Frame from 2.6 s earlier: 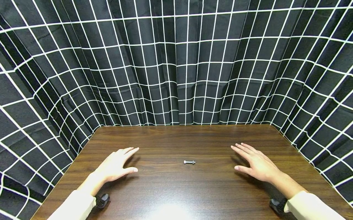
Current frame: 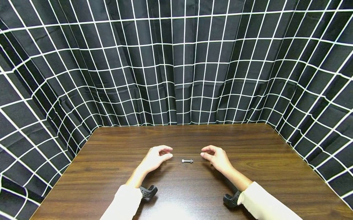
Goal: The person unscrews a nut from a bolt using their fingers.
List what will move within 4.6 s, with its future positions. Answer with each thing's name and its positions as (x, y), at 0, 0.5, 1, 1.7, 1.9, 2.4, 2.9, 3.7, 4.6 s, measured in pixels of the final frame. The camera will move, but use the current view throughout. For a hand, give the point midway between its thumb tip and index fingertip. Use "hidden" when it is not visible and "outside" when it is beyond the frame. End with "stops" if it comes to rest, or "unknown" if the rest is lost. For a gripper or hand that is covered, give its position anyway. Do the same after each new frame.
silver metal bolt: (187, 161) (187, 161) (187, 161) (186, 161) (186, 161) (184, 158) (183, 151) stops
small silver hex nut: (191, 161) (191, 161) (191, 161) (191, 161) (191, 161) (188, 158) (187, 151) (189, 149) (190, 152)
left hand: (175, 153) (181, 155) (185, 159) (187, 162) (187, 162) (184, 158) (182, 151) (184, 151) (185, 152)
right hand: (206, 153) (201, 154) (197, 158) (196, 161) (195, 162) (193, 158) (191, 151) (193, 149) (194, 154)

